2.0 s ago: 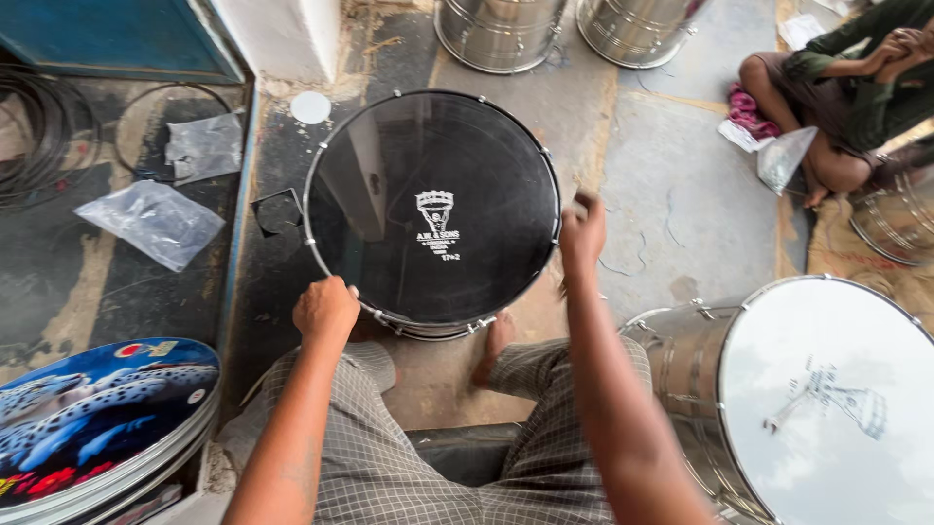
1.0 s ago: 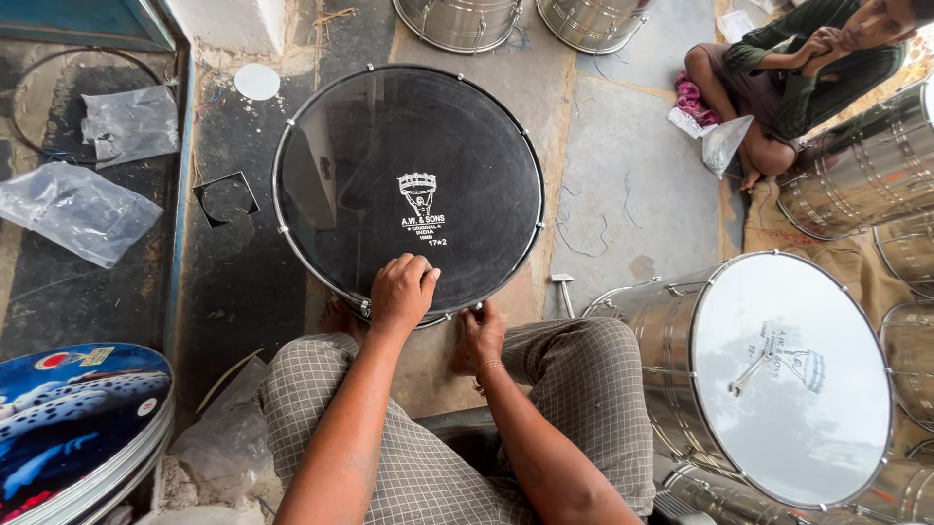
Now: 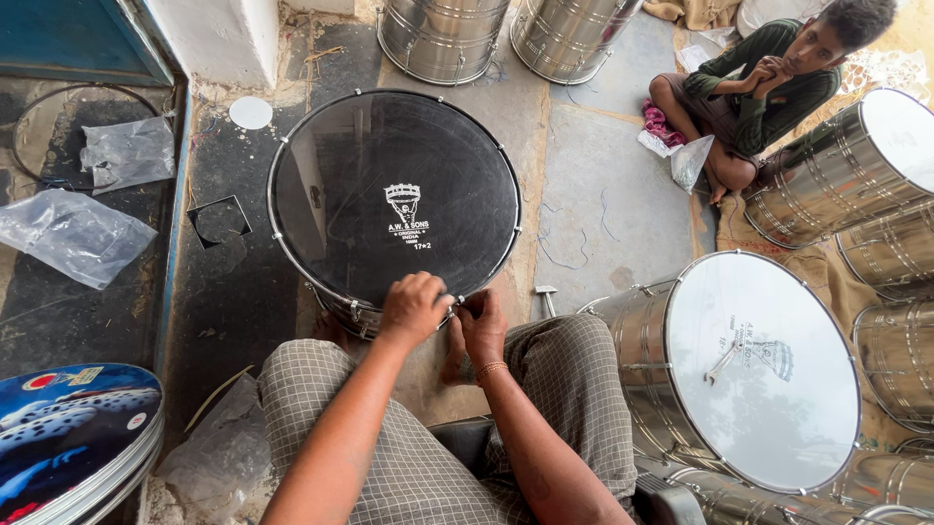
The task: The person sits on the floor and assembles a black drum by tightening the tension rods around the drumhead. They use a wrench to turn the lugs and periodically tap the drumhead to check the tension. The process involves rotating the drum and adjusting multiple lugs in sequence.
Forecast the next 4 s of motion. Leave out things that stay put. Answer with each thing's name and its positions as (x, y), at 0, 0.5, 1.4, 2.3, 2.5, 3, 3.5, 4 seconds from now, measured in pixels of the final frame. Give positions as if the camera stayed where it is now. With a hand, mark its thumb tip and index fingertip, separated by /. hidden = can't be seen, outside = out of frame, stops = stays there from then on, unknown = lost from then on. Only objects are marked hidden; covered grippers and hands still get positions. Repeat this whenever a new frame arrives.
left hand: (451, 296)/(440, 291) (463, 295)/(456, 292) stops
right hand: (460, 307)/(473, 300) (449, 324)/(461, 317) (458, 308)/(463, 305) (458, 309)/(463, 309) (458, 310)/(466, 304) (458, 308)/(464, 310) stops

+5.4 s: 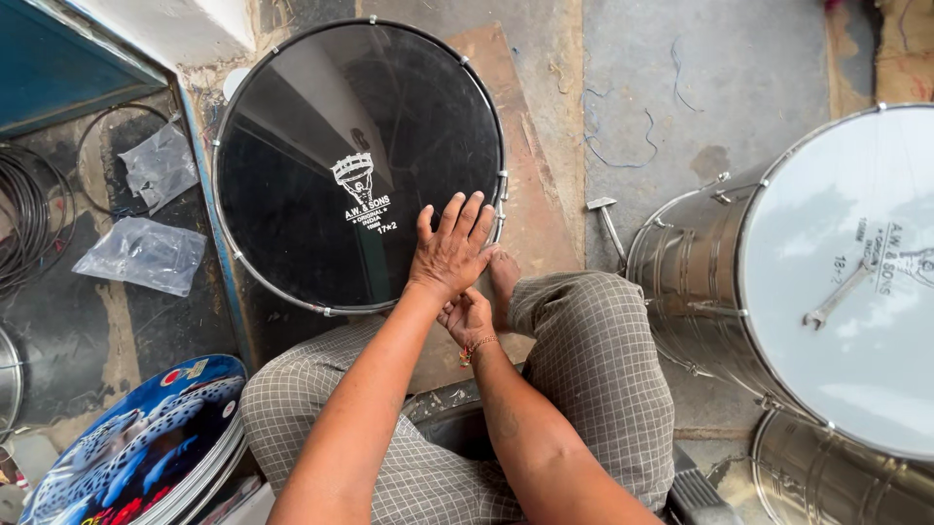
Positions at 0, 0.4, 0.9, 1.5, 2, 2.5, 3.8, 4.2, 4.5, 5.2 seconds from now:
steel drum with black drumhead: (359, 166) (359, 167) (356, 170) (354, 171) (349, 184) (351, 178) (336, 175) (333, 174) (338, 175) (334, 189)
left hand: (492, 248)/(486, 208) (493, 248)/(487, 208) (491, 251)/(486, 210) (494, 251)/(486, 214) (223, 227)/(220, 240) (273, 269)/(281, 288) (478, 240)/(457, 194) (478, 242)/(459, 196) (481, 243)/(461, 197) (228, 246)/(231, 260)
right hand: (460, 286)/(448, 286) (460, 281)/(445, 285) (454, 276)/(447, 283) (467, 267)/(454, 280) (484, 250)/(483, 257) (503, 169)/(508, 172) (447, 287)/(433, 289) (447, 275)/(437, 279) (447, 273)/(440, 281) (469, 246)/(468, 254)

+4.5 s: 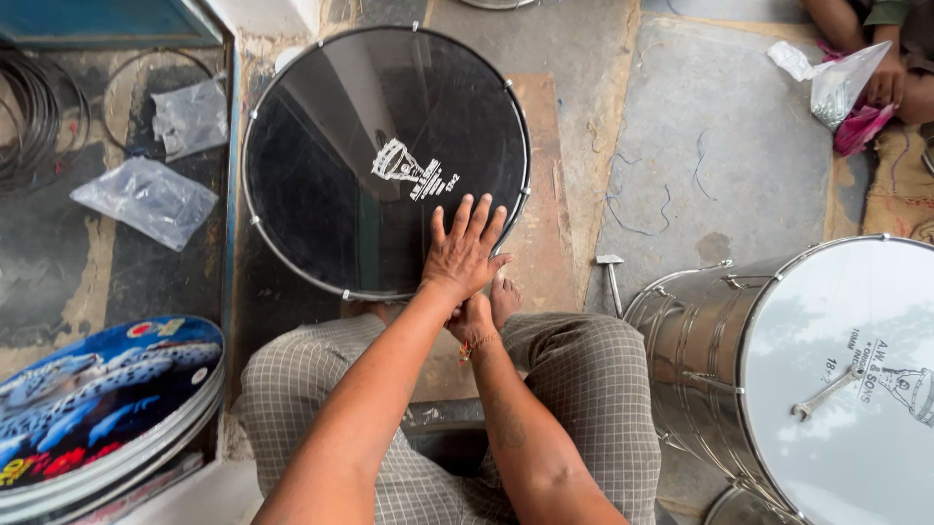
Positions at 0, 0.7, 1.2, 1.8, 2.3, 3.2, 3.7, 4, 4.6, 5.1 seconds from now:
steel drum with black drumhead: (387, 163) (379, 176) (382, 178) (379, 169) (379, 163) (383, 163) (374, 162) (366, 155) (382, 144) (383, 143)
left hand: (509, 256)/(500, 209) (260, 208)/(257, 222) (318, 281)/(321, 292) (451, 291)/(437, 286) (447, 288)/(435, 283) (447, 289)/(434, 281) (412, 238)/(396, 233) (279, 89)/(255, 80) (273, 67)/(266, 68) (269, 63)/(251, 56)
right hand: (462, 279)/(455, 286) (495, 257)/(492, 264) (535, 182)/(537, 185) (463, 296)/(459, 299) (452, 287)/(447, 293) (451, 287)/(446, 299) (516, 257)/(519, 253) (460, 266)/(451, 220) (460, 257)/(443, 225) (458, 253)/(443, 225)

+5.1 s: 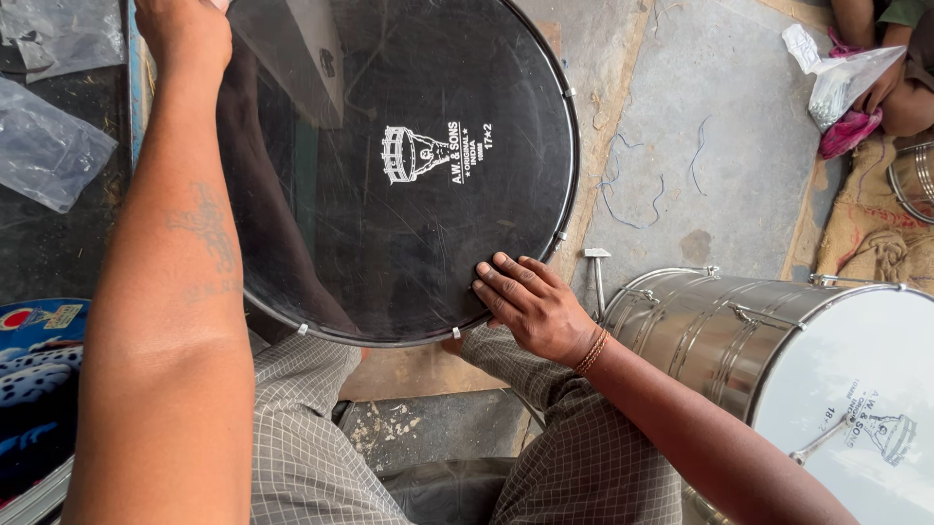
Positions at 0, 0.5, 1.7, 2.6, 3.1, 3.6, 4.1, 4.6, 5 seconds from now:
steel drum with black drumhead: (391, 153) (382, 177) (408, 187) (406, 184) (406, 184) (406, 184) (406, 188) (402, 190) (403, 197)
left hand: outside (253, 51)/(231, 34) (477, 344)/(465, 337) (476, 348)/(465, 338) (477, 350)/(465, 340) (477, 349)/(465, 338) (474, 350)/(463, 337) (471, 349)/(465, 330) (543, 352)/(544, 282)
right hand: (490, 317)/(476, 282) (494, 328)/(483, 294) (453, 312)/(447, 330) (456, 313)/(450, 330) (454, 312)/(448, 332) (452, 314)/(449, 334) (449, 319)/(446, 333) (446, 319)/(443, 329) (449, 325)/(438, 325)

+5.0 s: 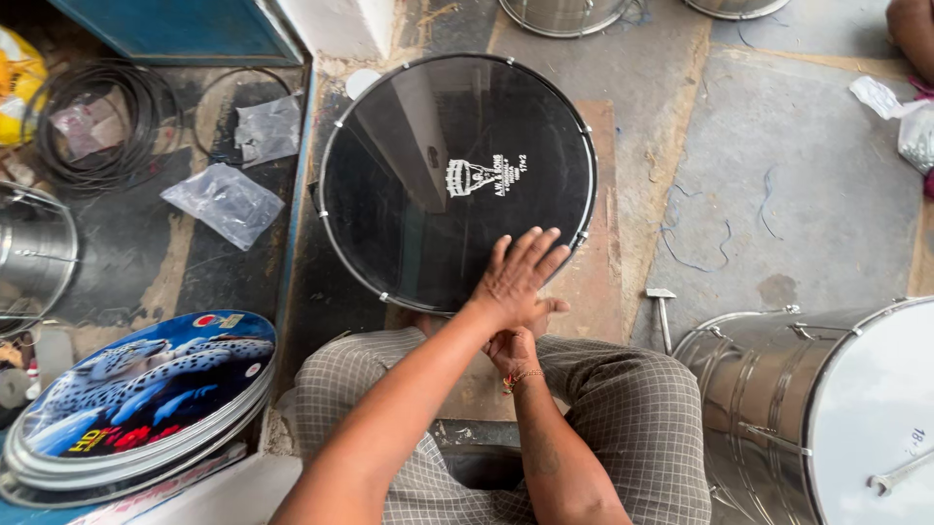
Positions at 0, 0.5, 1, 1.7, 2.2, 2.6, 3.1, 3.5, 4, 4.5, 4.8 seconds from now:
left hand: (566, 308)/(564, 247) (571, 328)/(589, 265) (568, 328)/(588, 264) (568, 330)/(590, 268) (390, 203)/(361, 185) (336, 220)/(322, 223) (415, 305)/(403, 299) (410, 301)/(384, 303) (583, 300)/(585, 246) (585, 311)/(600, 266) (585, 314)/(599, 268)
right hand: (503, 312)/(494, 312) (500, 312)/(491, 312) (503, 314)/(494, 313) (501, 313)/(496, 310) (570, 295)/(563, 300) (545, 279)/(552, 282) (605, 195)/(614, 188) (548, 308)/(537, 307) (510, 324)/(508, 306) (511, 315)/(507, 307) (509, 310)/(504, 307)

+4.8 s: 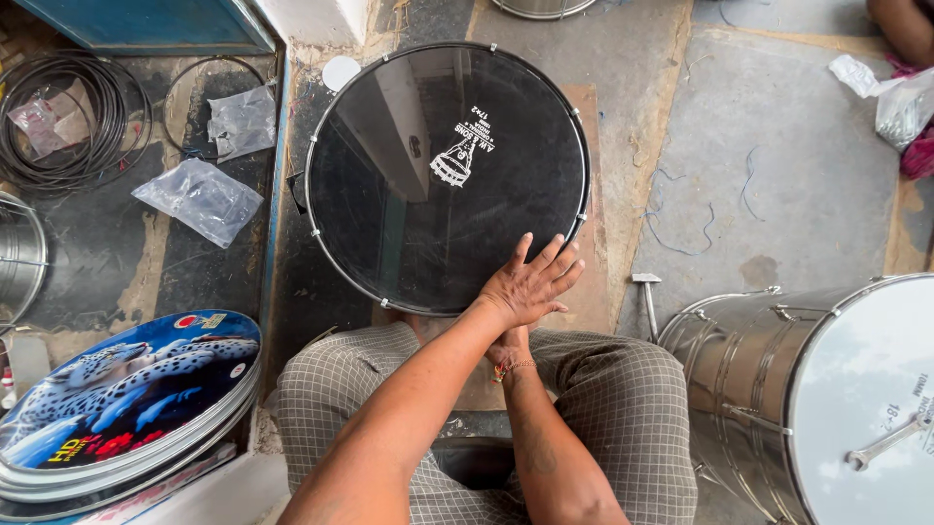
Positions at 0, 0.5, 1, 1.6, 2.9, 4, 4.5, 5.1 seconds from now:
left hand: (566, 306)/(580, 261) (567, 307)/(579, 262) (339, 175)/(306, 162) (349, 260)/(345, 275) (550, 288)/(545, 237) stops
right hand: (493, 303)/(488, 300) (497, 298)/(491, 303) (556, 272)/(548, 282) (582, 201)/(585, 208) (496, 307)/(488, 316) (500, 300)/(480, 306) (504, 299)/(482, 308) (504, 300)/(494, 308)

